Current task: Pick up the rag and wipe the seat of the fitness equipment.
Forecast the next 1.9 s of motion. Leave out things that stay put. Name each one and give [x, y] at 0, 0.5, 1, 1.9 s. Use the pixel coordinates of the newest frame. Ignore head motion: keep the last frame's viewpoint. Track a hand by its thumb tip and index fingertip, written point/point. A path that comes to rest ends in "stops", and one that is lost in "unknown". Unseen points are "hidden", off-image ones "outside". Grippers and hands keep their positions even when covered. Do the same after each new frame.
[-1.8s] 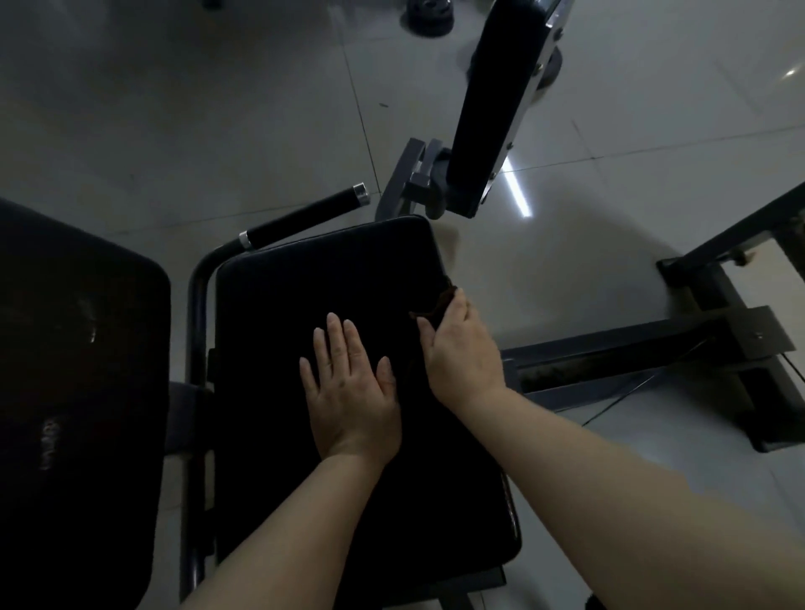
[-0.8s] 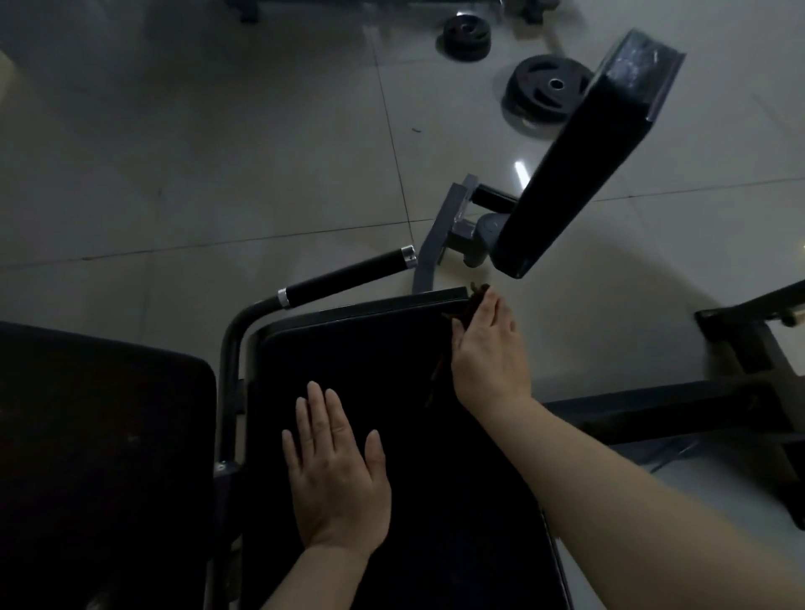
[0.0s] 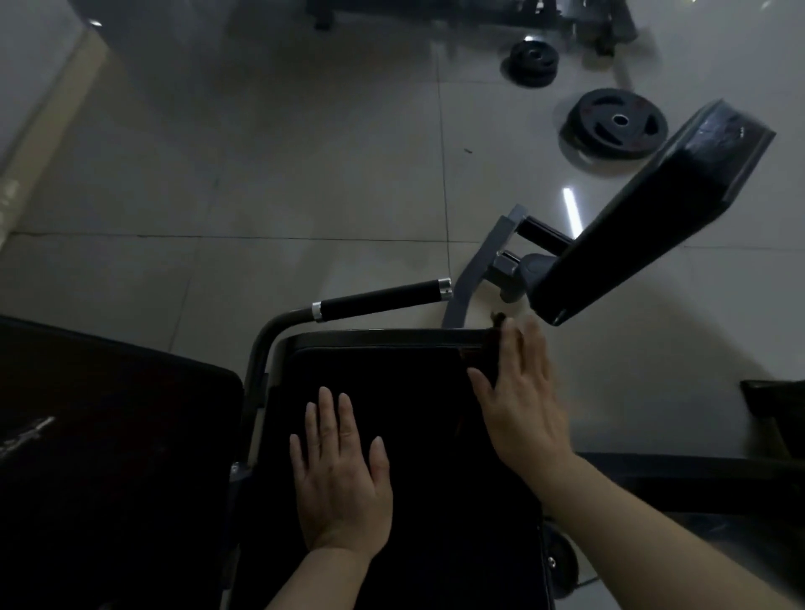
dark brown rag: [493, 346] [383, 347] [454, 345] [305, 341]
left hand: [372, 433]/[339, 400] [368, 431]/[340, 400] [365, 431]/[341, 399] [343, 442]/[321, 422]
right hand: [472, 361]/[508, 315] [370, 351]/[385, 338] [454, 352]/[464, 334] [294, 339]/[311, 347]

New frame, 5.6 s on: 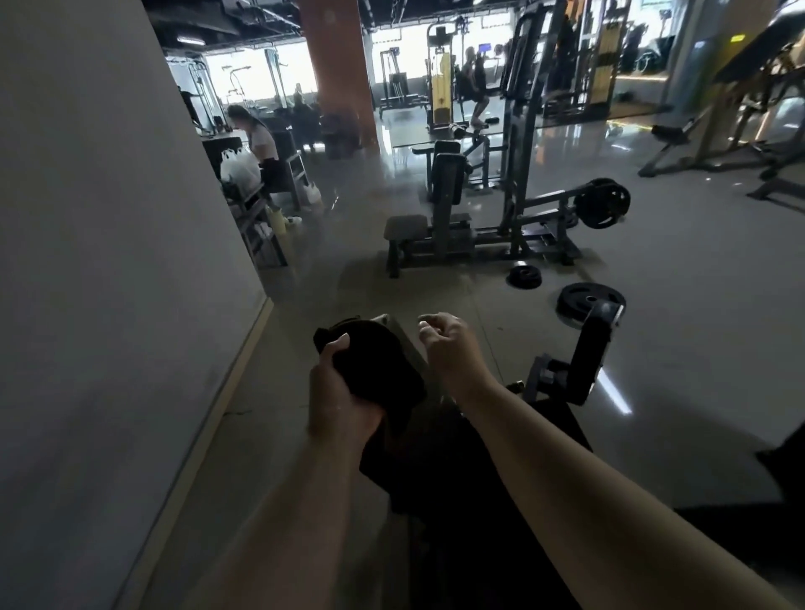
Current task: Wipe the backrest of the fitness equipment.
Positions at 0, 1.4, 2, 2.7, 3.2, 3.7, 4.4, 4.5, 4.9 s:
dark brown rag: [375, 367] [384, 341] [386, 352] [389, 368] [381, 398] [396, 326] [378, 403] [389, 370] [391, 376]
left hand: [360, 331]/[390, 321] [400, 351]/[386, 317] [394, 362]/[394, 328] [397, 386]/[396, 363] [390, 444]/[392, 404] [407, 335]/[388, 302] [385, 438]/[383, 392] [399, 378]/[391, 345] [395, 395]/[395, 360]
right hand: [420, 325]/[414, 321] [448, 418]/[456, 402] [437, 394]/[441, 379] [419, 431]/[430, 405] [422, 431]/[432, 418] [416, 439]/[434, 418] [417, 449]/[437, 426] [421, 450]/[437, 428] [424, 456]/[436, 431]

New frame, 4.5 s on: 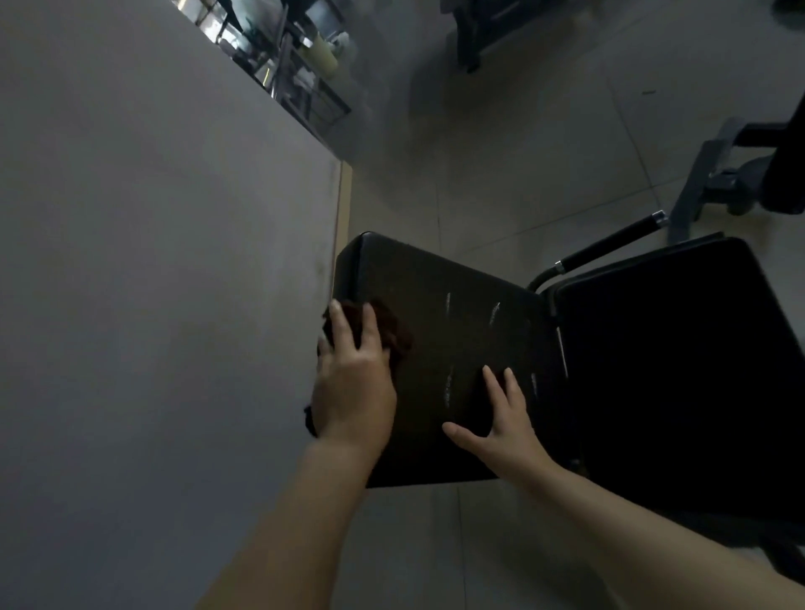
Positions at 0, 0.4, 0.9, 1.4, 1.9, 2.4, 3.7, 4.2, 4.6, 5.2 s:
dark brown rag: [365, 340] [366, 351] [369, 271] [368, 392] [370, 265] [372, 404] [382, 269] [388, 328] [389, 282] [393, 269]
left hand: [383, 346]/[363, 298] [378, 377]/[370, 324] [389, 274]/[381, 229] [386, 455]/[381, 395] [389, 271]/[366, 226] [379, 448]/[386, 383] [449, 290]/[434, 244] [444, 360]/[446, 308] [439, 325]/[443, 273] [433, 300]/[443, 252]
right hand: [441, 427]/[482, 365] [445, 436]/[482, 369] [445, 435]/[483, 367] [443, 433]/[485, 367] [445, 434]/[484, 366] [443, 435]/[485, 366] [448, 434]/[487, 367] [453, 423]/[494, 365] [458, 404]/[494, 357] [461, 406]/[493, 357]

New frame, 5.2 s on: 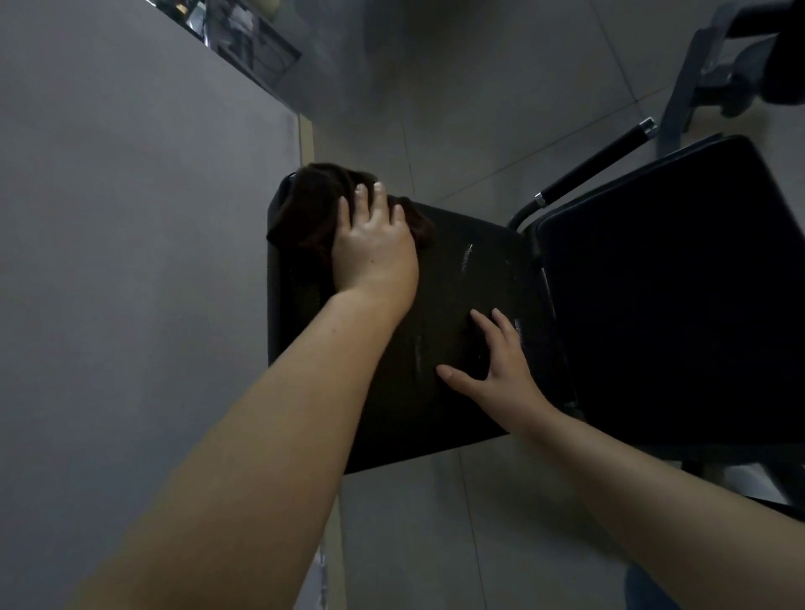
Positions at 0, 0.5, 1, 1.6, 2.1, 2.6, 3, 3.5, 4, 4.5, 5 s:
dark brown rag: [337, 216] [363, 247] [359, 324] [391, 332] [397, 209] [461, 287] [447, 332] [453, 243] [445, 226] [478, 363] [449, 260]
left hand: [391, 248]/[395, 188] [400, 284]/[410, 222] [416, 368]/[412, 305] [438, 397]/[433, 334] [429, 238]/[436, 188] [459, 306]/[466, 266] [367, 285]/[369, 257] [370, 271]/[381, 264] [380, 273]/[388, 283] [392, 273]/[397, 278] [387, 266]/[390, 273]
right hand: [435, 366]/[469, 307] [467, 320]/[487, 270] [496, 348]/[512, 319] [506, 306]/[520, 281] [506, 303]/[517, 277] [454, 309]/[439, 278] [400, 379]/[426, 363] [416, 262]/[431, 229] [406, 219]/[420, 200] [434, 431]/[447, 354] [404, 276]/[418, 237]

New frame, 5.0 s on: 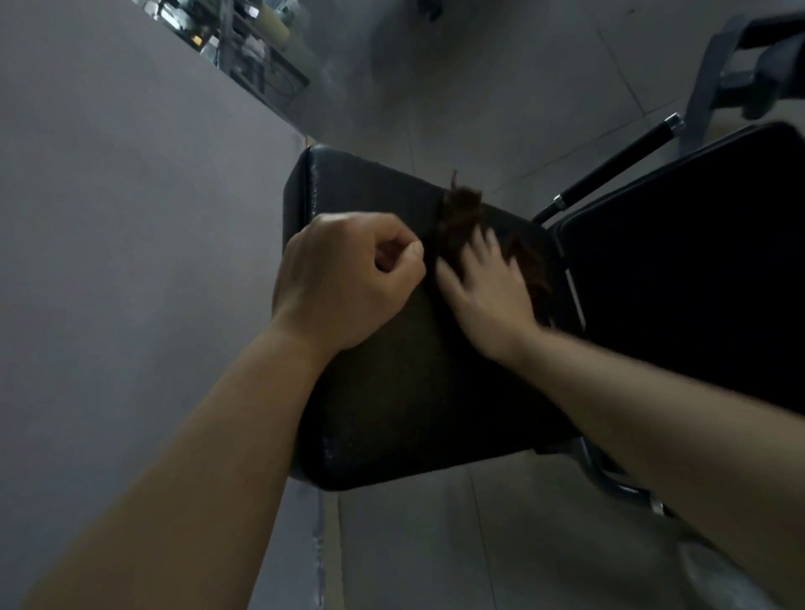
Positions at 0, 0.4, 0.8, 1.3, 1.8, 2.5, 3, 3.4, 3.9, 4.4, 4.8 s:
dark brown rag: [481, 245] [486, 258] [503, 295] [511, 234] [544, 348] [574, 340] [550, 246] [552, 277] [556, 275] [548, 262] [570, 285]
left hand: [423, 234]/[425, 246] [425, 227]/[426, 244] [431, 228]/[429, 240] [469, 278]/[474, 287] [475, 262]/[481, 267] [496, 329]/[498, 302] [492, 323]/[497, 299] [498, 310]/[505, 296] [502, 295]/[506, 282] [498, 295]/[500, 288] [496, 293]/[499, 288]
right hand: [433, 261]/[445, 222] [436, 268]/[456, 228] [458, 319]/[467, 269] [472, 235]/[487, 207] [498, 397]/[506, 333] [541, 393]/[551, 333] [521, 262]/[530, 237] [503, 293]/[518, 261] [525, 298]/[539, 259] [524, 274]/[533, 246] [552, 297]/[549, 279]

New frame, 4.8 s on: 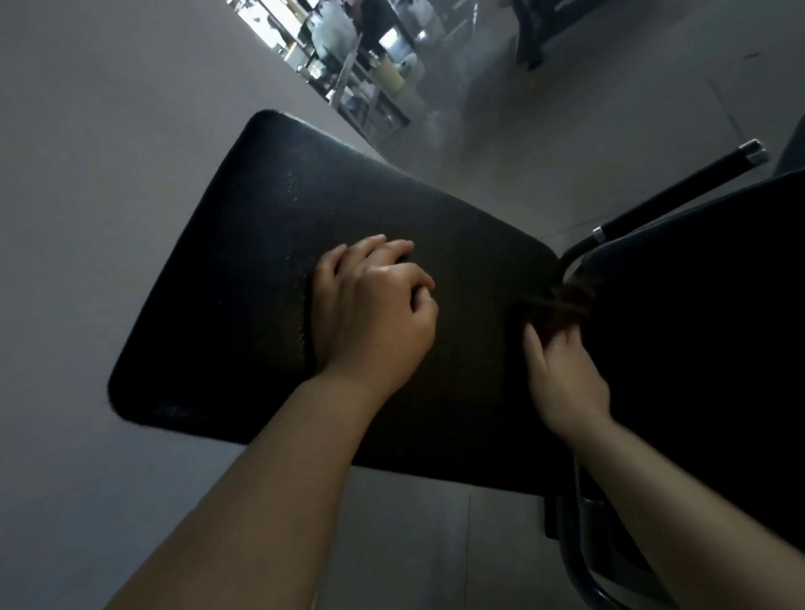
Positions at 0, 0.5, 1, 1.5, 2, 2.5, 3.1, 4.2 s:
dark brown rag: [558, 312] [559, 297] [571, 397] [561, 298] [520, 296] [540, 360] [558, 248] [485, 186]
left hand: [424, 285]/[435, 283] [425, 291]/[433, 291] [428, 288]/[432, 290] [429, 289]/[432, 292] [429, 291]/[434, 292] [430, 293]/[435, 295] [429, 300]/[435, 303] [555, 154]/[554, 146]
right hand: [526, 319]/[542, 305] [533, 297]/[543, 292] [527, 422]/[553, 366] [534, 298]/[538, 297] [501, 319]/[502, 275] [487, 404]/[512, 345] [548, 258]/[548, 247] [527, 219]/[504, 232]

